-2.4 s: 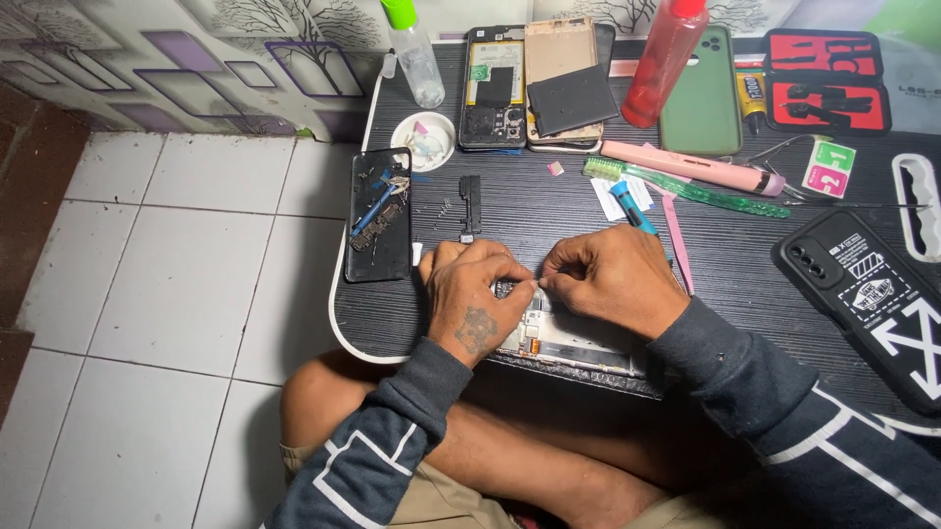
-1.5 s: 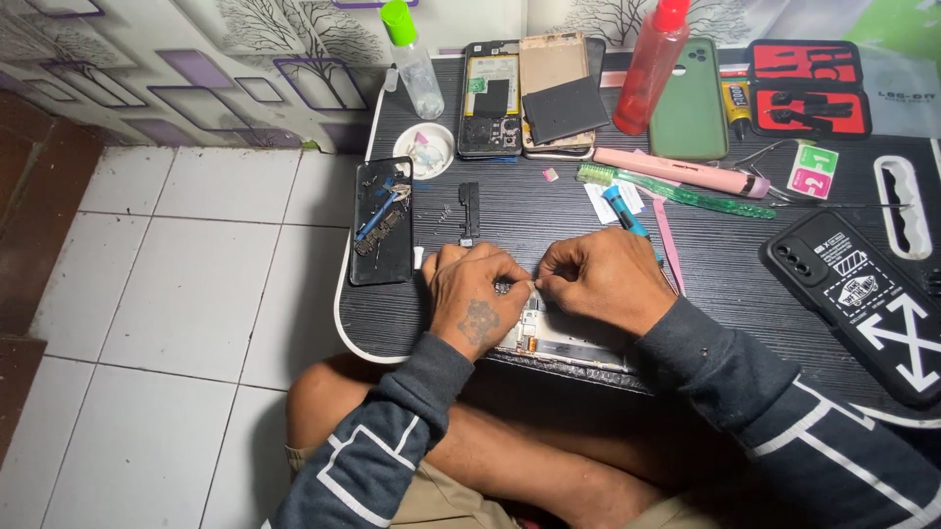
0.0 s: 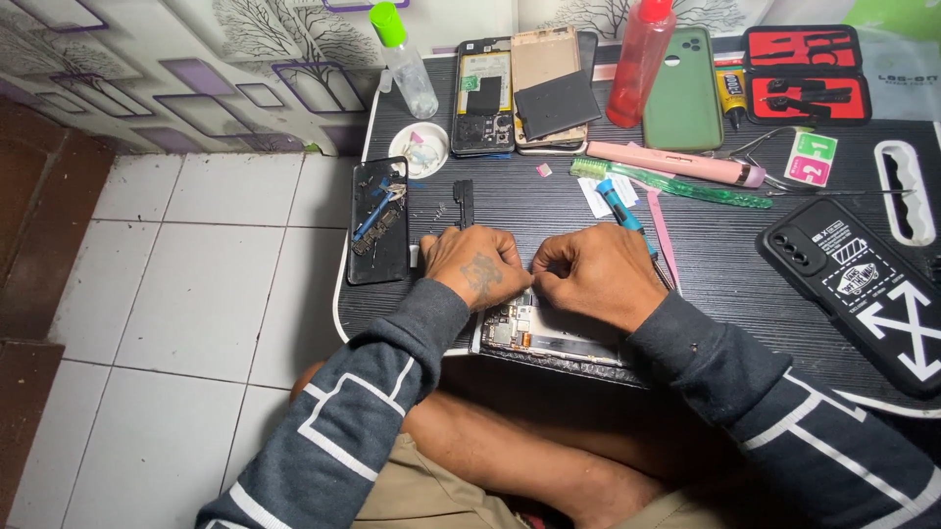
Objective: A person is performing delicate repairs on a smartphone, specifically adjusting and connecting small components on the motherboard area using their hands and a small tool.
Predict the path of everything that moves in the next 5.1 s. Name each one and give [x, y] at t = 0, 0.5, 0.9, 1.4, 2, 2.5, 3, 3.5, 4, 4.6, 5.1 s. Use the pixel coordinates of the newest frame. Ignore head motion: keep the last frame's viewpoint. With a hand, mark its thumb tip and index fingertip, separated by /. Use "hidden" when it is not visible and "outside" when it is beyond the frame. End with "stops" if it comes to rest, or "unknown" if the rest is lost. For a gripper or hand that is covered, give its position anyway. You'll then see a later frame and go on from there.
left hand: [519, 268]/[518, 280] [527, 273]/[517, 279] [524, 272]/[517, 280] [525, 272]/[520, 280] [511, 302]/[515, 289] [515, 312]/[518, 282] stops
right hand: [546, 271]/[545, 278] [545, 272]/[546, 279] [544, 273]/[547, 280] [543, 274]/[547, 281] [543, 273]/[545, 276] [543, 272]/[541, 272] [545, 271]/[544, 274] [546, 270]/[548, 276] [564, 271]/[555, 269] [585, 290]/[581, 287] [603, 284]/[601, 283]

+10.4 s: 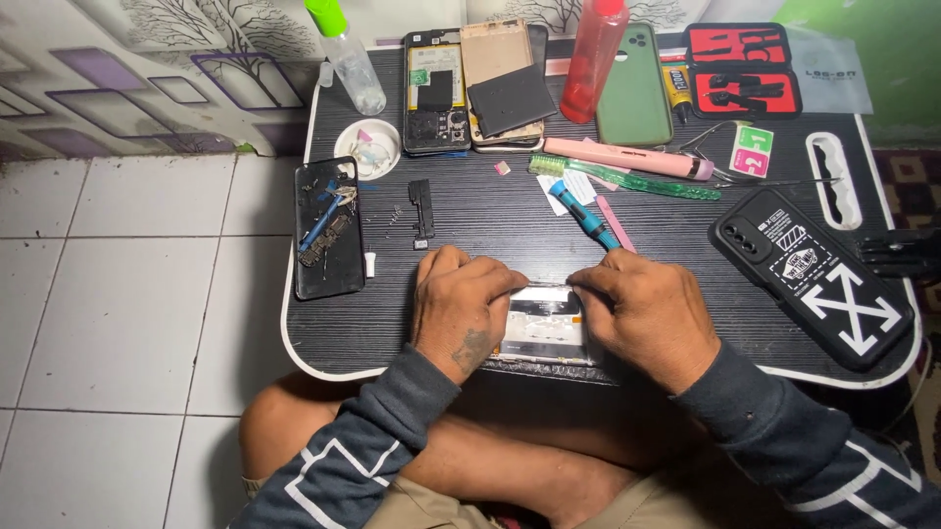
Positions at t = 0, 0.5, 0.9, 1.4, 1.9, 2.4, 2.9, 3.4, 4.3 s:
left hand: [506, 287]/[525, 289] [503, 287]/[523, 292] [503, 290]/[524, 292] [501, 288]/[524, 293] [505, 282]/[524, 281] [512, 286]/[524, 269] [521, 288]/[525, 275] [526, 290]/[525, 284] [530, 291]/[527, 288]
right hand: [587, 288]/[578, 285] [607, 286]/[587, 281] [637, 279]/[612, 268] [604, 294]/[592, 292] [605, 294]/[594, 291] [565, 294]/[567, 288] [561, 290]/[564, 288] [572, 287]/[572, 288] [627, 298]/[604, 298]

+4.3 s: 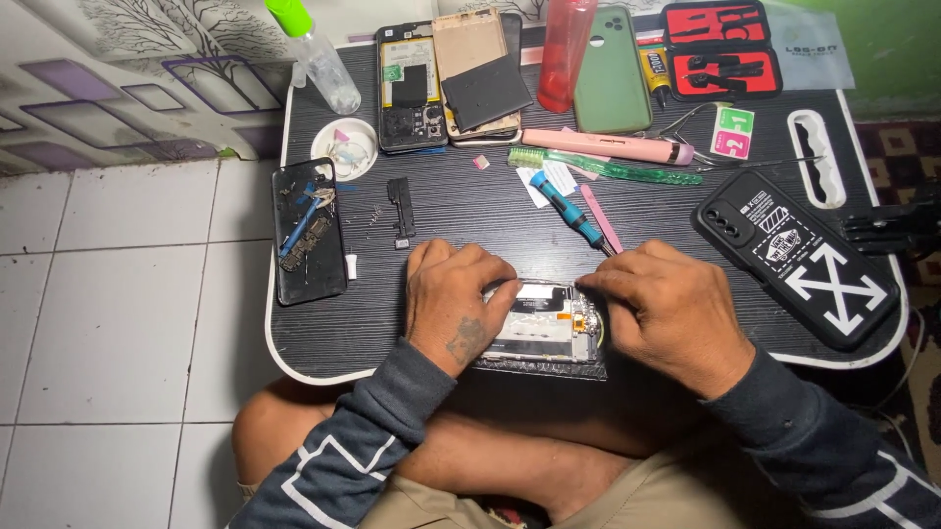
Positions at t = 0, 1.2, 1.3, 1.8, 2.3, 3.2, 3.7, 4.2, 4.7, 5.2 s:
opened smartphone with exposed motherboard: [529, 320] [512, 306] [509, 293] [506, 272] [513, 269] [507, 271] stops
left hand: [514, 285]/[511, 282] [494, 358]/[473, 265] [493, 345]/[476, 255] [493, 322]/[459, 227] [447, 277]/[424, 229] [482, 265]/[484, 241] [483, 266]/[480, 235] [480, 266]/[476, 229] [481, 266]/[482, 244] [482, 267]/[485, 237]
right hand: [609, 288]/[586, 289] [538, 357]/[510, 291] [543, 340]/[510, 273] [528, 319]/[517, 240] [602, 264]/[600, 204] [528, 284]/[521, 234] [527, 285]/[521, 235] [526, 283]/[515, 237] [526, 284]/[515, 229] [536, 282]/[518, 218]

